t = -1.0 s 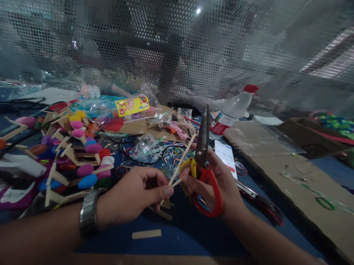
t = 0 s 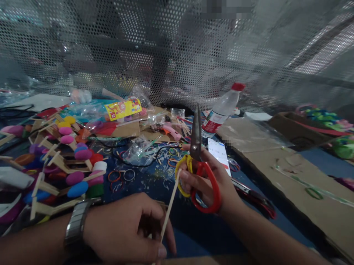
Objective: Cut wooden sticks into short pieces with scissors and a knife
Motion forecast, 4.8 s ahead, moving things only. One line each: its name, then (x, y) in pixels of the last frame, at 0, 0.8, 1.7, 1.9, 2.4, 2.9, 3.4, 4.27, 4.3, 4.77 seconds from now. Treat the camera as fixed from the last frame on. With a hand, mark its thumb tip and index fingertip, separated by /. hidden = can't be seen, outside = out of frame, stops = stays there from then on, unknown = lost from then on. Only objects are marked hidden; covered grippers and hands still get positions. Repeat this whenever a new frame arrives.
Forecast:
scissors with red and yellow handles: (196, 153) (189, 156) (174, 167) (171, 170) (189, 159) (188, 161) (191, 157) (182, 160) (183, 158) (187, 180)
long thin wooden stick: (170, 208) (154, 225) (162, 234) (166, 235) (175, 161) (186, 171) (186, 168) (171, 158) (168, 157) (124, 158)
left hand: (166, 262)/(175, 261) (168, 197)/(170, 191) (163, 202)/(175, 207) (165, 202)/(173, 208) (160, 184)/(166, 188) (158, 191)/(166, 183) (164, 199)/(167, 185) (167, 193)/(160, 198) (166, 191)/(159, 197) (154, 168)/(146, 167)
right hand: (179, 173)/(183, 149) (174, 175)/(175, 156) (165, 192)/(163, 169) (161, 196)/(162, 174) (164, 192)/(175, 164) (165, 187)/(174, 166) (170, 180)/(179, 161) (171, 180)/(172, 163) (173, 175)/(172, 160) (175, 193)/(171, 170)

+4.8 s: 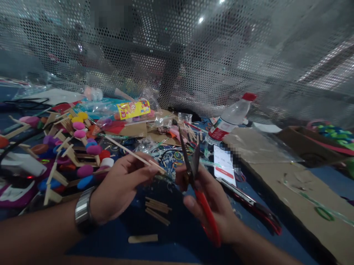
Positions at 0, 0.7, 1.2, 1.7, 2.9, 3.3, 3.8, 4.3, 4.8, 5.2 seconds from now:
scissors with red and yellow handles: (194, 183) (183, 184) (185, 185) (188, 184) (191, 179) (184, 183) (198, 174) (196, 192) (194, 193) (191, 199)
long thin wooden stick: (136, 155) (140, 164) (141, 165) (134, 160) (136, 163) (136, 163) (145, 167) (153, 173) (153, 174) (160, 173)
short wooden stick piece: hidden hidden hidden (160, 177) (163, 179) (160, 179) (168, 194) (170, 202) stops
left hand: (164, 168)/(155, 167) (164, 178)/(154, 173) (163, 174)/(154, 177) (162, 172)/(153, 169) (162, 172)/(155, 174) (161, 174)/(154, 169) (171, 187)/(164, 185) (178, 193)/(173, 200) (180, 195)/(175, 201) (179, 195)/(167, 208)
right hand: (182, 195)/(178, 171) (194, 187)/(173, 176) (187, 178)/(177, 175) (191, 177)/(179, 170) (188, 176)/(180, 167) (189, 179)/(174, 173) (178, 184)/(182, 175) (175, 213)/(183, 186) (171, 213)/(179, 189) (170, 215)/(177, 188)

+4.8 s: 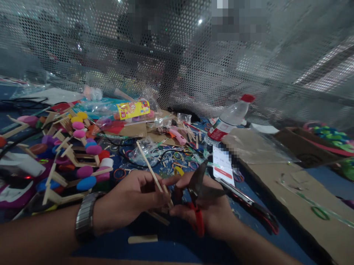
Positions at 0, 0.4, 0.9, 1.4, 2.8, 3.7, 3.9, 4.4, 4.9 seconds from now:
scissors with red and yellow handles: (194, 193) (191, 200) (187, 197) (188, 192) (196, 175) (193, 185) (192, 186) (190, 186) (190, 186)
long thin wooden stick: (153, 174) (160, 173) (160, 170) (161, 172) (164, 154) (160, 164) stops
short wooden stick piece: (169, 204) (169, 205) (168, 203) (168, 206) (164, 179) (165, 193) stops
left hand: (181, 195)/(175, 201) (179, 195)/(167, 208) (181, 195)/(169, 208) (180, 200)/(166, 212) (177, 183)/(167, 195) (179, 188)/(168, 203) (180, 191)/(168, 205) (178, 192)/(167, 206) (176, 192)/(166, 206)
right hand: (171, 214)/(179, 189) (170, 215)/(177, 188) (167, 214)/(175, 187) (170, 214)/(175, 182) (188, 184)/(179, 175) (170, 200)/(179, 179) (171, 201)/(178, 181) (170, 204)/(177, 182) (169, 207)/(176, 181)

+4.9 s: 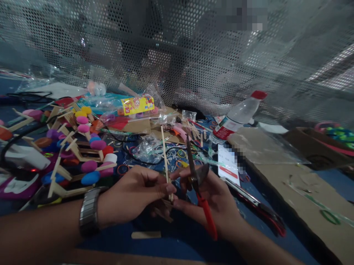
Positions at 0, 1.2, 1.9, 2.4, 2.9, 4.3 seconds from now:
scissors with red and yellow handles: (196, 184) (189, 184) (194, 176) (194, 177) (198, 177) (199, 177)
long thin wooden stick: (166, 162) (165, 159) (169, 160) (180, 164) (184, 162) (184, 161)
left hand: (182, 189)/(170, 203) (183, 186)/(173, 196) (184, 190)/(173, 205) (183, 208)/(179, 214) (183, 205)/(176, 205) (180, 199)/(183, 205)
right hand: (174, 204)/(182, 178) (172, 197)/(179, 177) (177, 192)/(181, 172) (170, 195)/(180, 178) (172, 193)/(184, 178) (175, 194)/(186, 178)

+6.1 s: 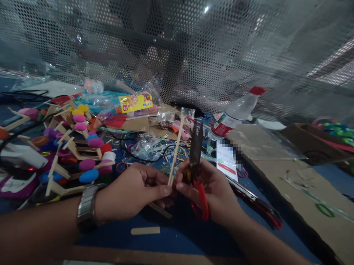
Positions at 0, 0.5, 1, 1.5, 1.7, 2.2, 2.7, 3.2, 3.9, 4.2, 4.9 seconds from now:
scissors with red and yellow handles: (195, 169) (217, 181) (211, 186) (199, 193) (199, 193) (198, 192) (197, 192) (195, 191) (191, 183) (187, 179) (187, 181)
long thin wooden stick: (176, 153) (169, 137) (177, 147) (185, 159) (186, 160) (188, 160) (190, 162) (186, 159) (186, 151) (190, 149) (194, 150)
short wooden stick piece: (171, 182) (165, 165) (171, 177) (175, 189) (175, 189) (175, 190) (175, 192) (173, 188) (171, 174) (169, 170) (172, 167)
left hand: (179, 191)/(175, 195) (169, 172)/(168, 178) (178, 184)/(174, 189) (183, 198)/(179, 203) (186, 199)/(179, 205) (181, 198)/(179, 204) (179, 198)/(178, 205) (178, 196)/(178, 203) (172, 181)/(173, 186) (169, 173)/(171, 167) (167, 172)/(173, 171)
right hand: (175, 187)/(181, 171) (201, 194)/(196, 180) (210, 206)/(205, 196) (203, 218)/(196, 204) (205, 217)/(196, 205) (205, 219)/(191, 200) (199, 218)/(190, 200) (192, 212)/(188, 202) (185, 196)/(187, 197) (182, 192)/(182, 194) (174, 197)/(184, 199)

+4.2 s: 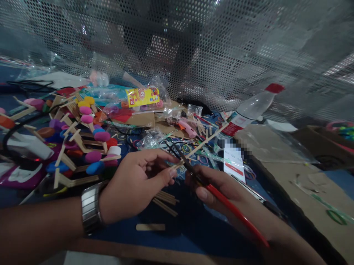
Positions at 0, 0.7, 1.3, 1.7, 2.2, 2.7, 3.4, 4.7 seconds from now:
scissors with red and yellow handles: (196, 177) (196, 179) (196, 178) (206, 164) (204, 167) (195, 181) (190, 181) (190, 182)
long thin wooden stick: (201, 146) (206, 147) (205, 145) (210, 141) (212, 138) (207, 144) (210, 150) (200, 143)
short wooden stick piece: (178, 166) (181, 163) (179, 165) (178, 178) (168, 181) (168, 183) hidden hidden
left hand: (178, 170)/(179, 164) (176, 169)/(182, 168) (177, 168)/(182, 165) (170, 180)/(176, 163) (158, 177)/(166, 174) (176, 165)/(174, 167) (183, 171)/(177, 159) (172, 167)/(158, 188)
right hand: (193, 190)/(190, 192) (184, 194)/(192, 197) (185, 188)/(192, 196) (195, 172)/(194, 173) (191, 171)/(192, 170) (182, 184)/(184, 180) (183, 194)/(178, 176) (189, 211)/(178, 189)

